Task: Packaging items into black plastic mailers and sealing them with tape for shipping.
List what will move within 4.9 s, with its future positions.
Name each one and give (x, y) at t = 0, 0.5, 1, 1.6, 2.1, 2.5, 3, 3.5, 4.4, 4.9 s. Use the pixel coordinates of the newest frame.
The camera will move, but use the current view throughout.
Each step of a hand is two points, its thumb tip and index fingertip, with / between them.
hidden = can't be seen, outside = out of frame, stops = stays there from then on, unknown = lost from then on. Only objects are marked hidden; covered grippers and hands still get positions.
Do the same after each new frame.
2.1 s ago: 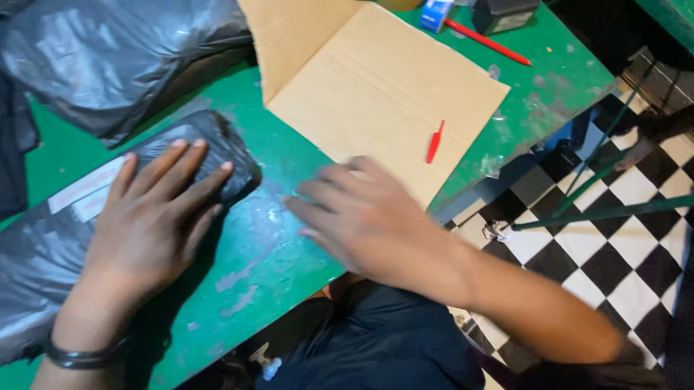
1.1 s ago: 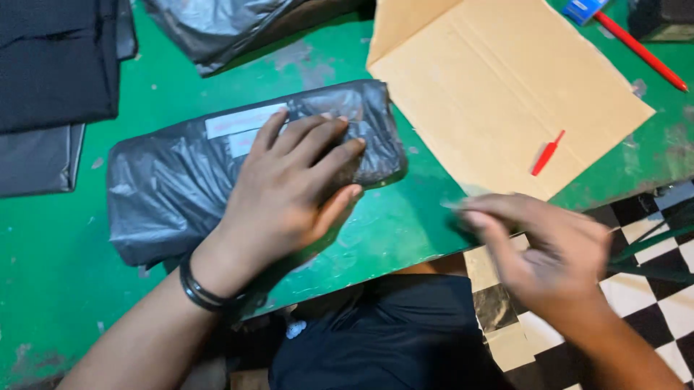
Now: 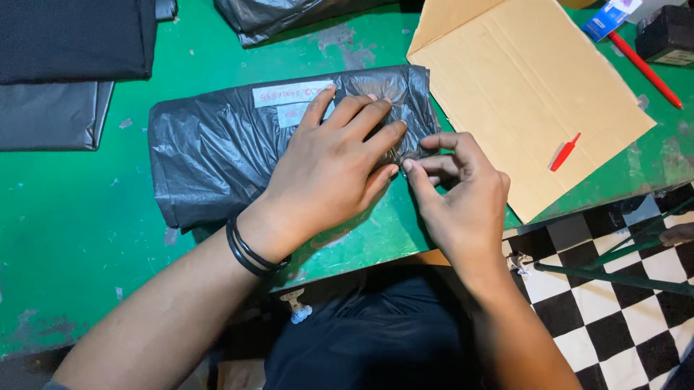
black plastic parcel with white labels: (291, 146) (291, 150) (291, 146) (299, 145) (306, 145) (301, 147) (291, 152) (285, 153) (298, 151) (339, 140)
strip of clear tape: (412, 155) (420, 154) (410, 154) (424, 152) (418, 148) (409, 145) (393, 155) (391, 154) hidden hidden
left hand: (397, 168)/(400, 129) (394, 174)/(400, 129) (396, 174)/(398, 126) (423, 147)/(417, 147) (425, 144)/(414, 143) (405, 122)/(406, 110) (375, 132)/(368, 97) (395, 172)/(395, 129) (294, 235)/(284, 159) (407, 154)/(440, 94)
right hand: (409, 164)/(425, 149) (405, 161)/(441, 133) (399, 175)/(418, 134) (415, 164)/(429, 135) (409, 158)/(422, 147) (415, 153)/(416, 141) (402, 169)/(411, 148) (404, 160)/(408, 138) (423, 139)/(422, 108) (529, 292)/(497, 265)

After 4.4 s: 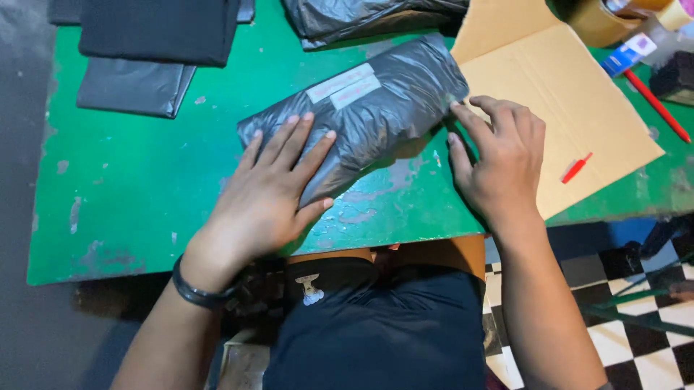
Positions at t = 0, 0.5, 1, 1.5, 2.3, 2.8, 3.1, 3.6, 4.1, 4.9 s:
black plastic parcel with white labels: (352, 119) (355, 119) (375, 112) stops
strip of clear tape: hidden hidden hidden (656, 218) (643, 221) (635, 222) (622, 229) (633, 229) (637, 227) (664, 220)
left hand: (331, 202)/(332, 134) (437, 143)/(470, 97) (443, 153)/(470, 100) (639, 170)/(654, 154) (668, 181)/(685, 174) (661, 228)/(684, 211) (652, 229)/(676, 214) (653, 230)/(677, 213) (655, 229)/(682, 212) (651, 219)/(677, 212)
right hand: (451, 135)/(454, 107) (534, 275)/(507, 250) outside (652, 232)/(648, 225) (641, 231)/(635, 234) (633, 229)/(626, 235) (634, 233)/(624, 242) (635, 249)/(621, 244) (644, 245)/(628, 233) (671, 224)/(664, 225)

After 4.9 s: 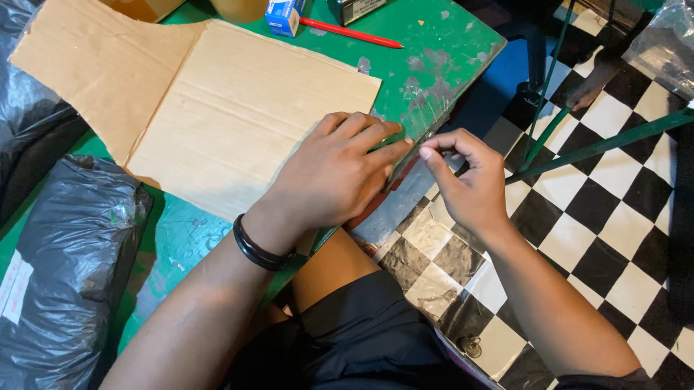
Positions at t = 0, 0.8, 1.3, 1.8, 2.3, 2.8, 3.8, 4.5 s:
strip of clear tape: (419, 147) (407, 171) (427, 166) (421, 167) (419, 168) (421, 169) (422, 170) (405, 190)
left hand: (391, 170)/(408, 146) (394, 168)/(411, 145) (426, 164)/(424, 148) (431, 149)/(417, 148) (429, 147)/(420, 146) (431, 150)/(425, 151) (426, 151)/(413, 158) (429, 149)/(421, 150)
right hand: (425, 148)/(423, 150) (409, 178)/(412, 188) (420, 171)/(416, 187) (423, 171)/(407, 190) (422, 163)/(421, 179) (424, 162)/(424, 177) (426, 175)/(430, 191) (407, 196)/(404, 208)

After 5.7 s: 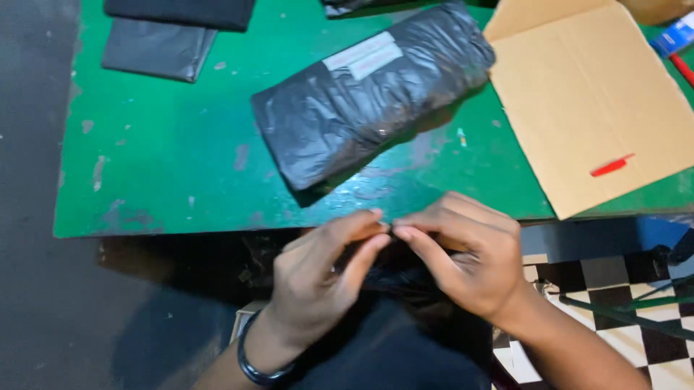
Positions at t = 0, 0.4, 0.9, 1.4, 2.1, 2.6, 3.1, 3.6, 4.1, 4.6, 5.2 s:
strip of clear tape: (389, 227) (332, 167) (310, 169) (309, 179) (311, 164) (314, 146) (311, 156) hidden hidden hidden hidden
left hand: (384, 242)/(375, 220) (314, 181)/(314, 167) (297, 171)/(296, 160) (310, 184)/(302, 186) (304, 171)/(297, 146) (298, 155)/(300, 136) (292, 149)/(295, 136) (295, 152)/(296, 136) (293, 150)/(294, 140) (291, 151)/(303, 141) (297, 151)/(295, 159)
right hand: (400, 230)/(398, 228) (344, 168)/(349, 156) (328, 165)/(318, 162) (323, 198)/(308, 180) (327, 160)/(311, 132) (327, 149)/(312, 100) (321, 157)/(325, 150) (308, 155)/(330, 158) (320, 148)/(312, 133) (317, 149)/(318, 144) (320, 149)/(319, 112)

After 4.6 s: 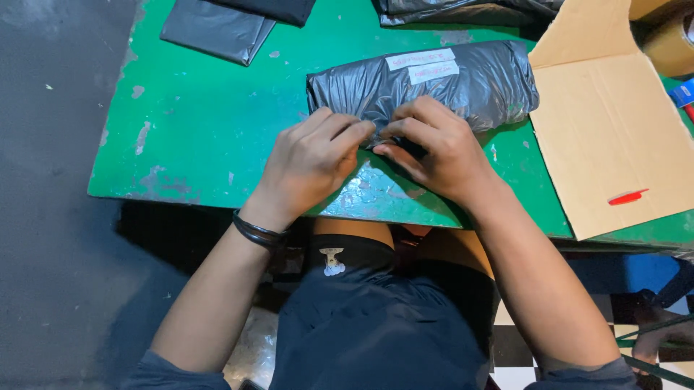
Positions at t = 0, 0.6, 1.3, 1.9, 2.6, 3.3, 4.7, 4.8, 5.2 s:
black plastic parcel with white labels: (421, 92) (427, 92) (436, 92) (430, 95) (414, 91) (413, 91) (410, 88) stops
left hand: (355, 138)/(369, 130) (358, 140)/(355, 147) (375, 152)/(373, 141) (376, 147)/(381, 132) (447, 141)/(459, 100) (438, 128)/(451, 113) (473, 128)/(485, 91) (469, 122)/(486, 90) (460, 120)/(485, 89)
right hand: (379, 141)/(382, 135) (380, 141)/(391, 106) (391, 131)/(390, 105) (470, 146)/(476, 108) (465, 129)/(477, 115) (462, 133)/(480, 125) (494, 115)/(495, 109) (493, 116)/(500, 118) (487, 125)/(501, 118)

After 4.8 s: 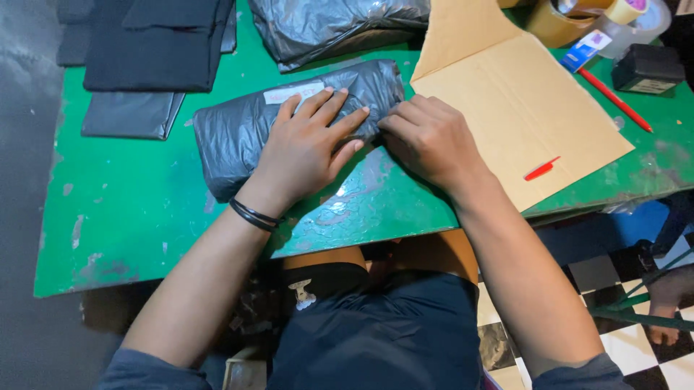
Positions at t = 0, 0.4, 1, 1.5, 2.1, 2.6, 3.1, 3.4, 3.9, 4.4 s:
black plastic parcel with white labels: (298, 126) (296, 126) (299, 119) (298, 118) (297, 124) (308, 108) (295, 84) (295, 63) outside hidden
plain black plastic parcel: (338, 24) (338, 24) (338, 24) (338, 24) (338, 24) (338, 24) (338, 24) (338, 24) (338, 24) outside
left hand: (362, 143)/(368, 112) (359, 142)/(369, 111) (314, 102)/(289, 62) (294, 117)/(280, 84) (292, 120)/(278, 86) (288, 124)/(255, 79) (239, 105)/(206, 49) (239, 101)/(234, 71) outside (337, 34)/outside
right hand: (386, 131)/(391, 132) (378, 142)/(390, 133) (357, 137)/(377, 126) (317, 103)/(323, 66) (317, 106)/(321, 72) (348, 81)/(400, 25) (356, 90)/(358, 30) (385, 69)/(401, 14) outside (396, 29)/outside

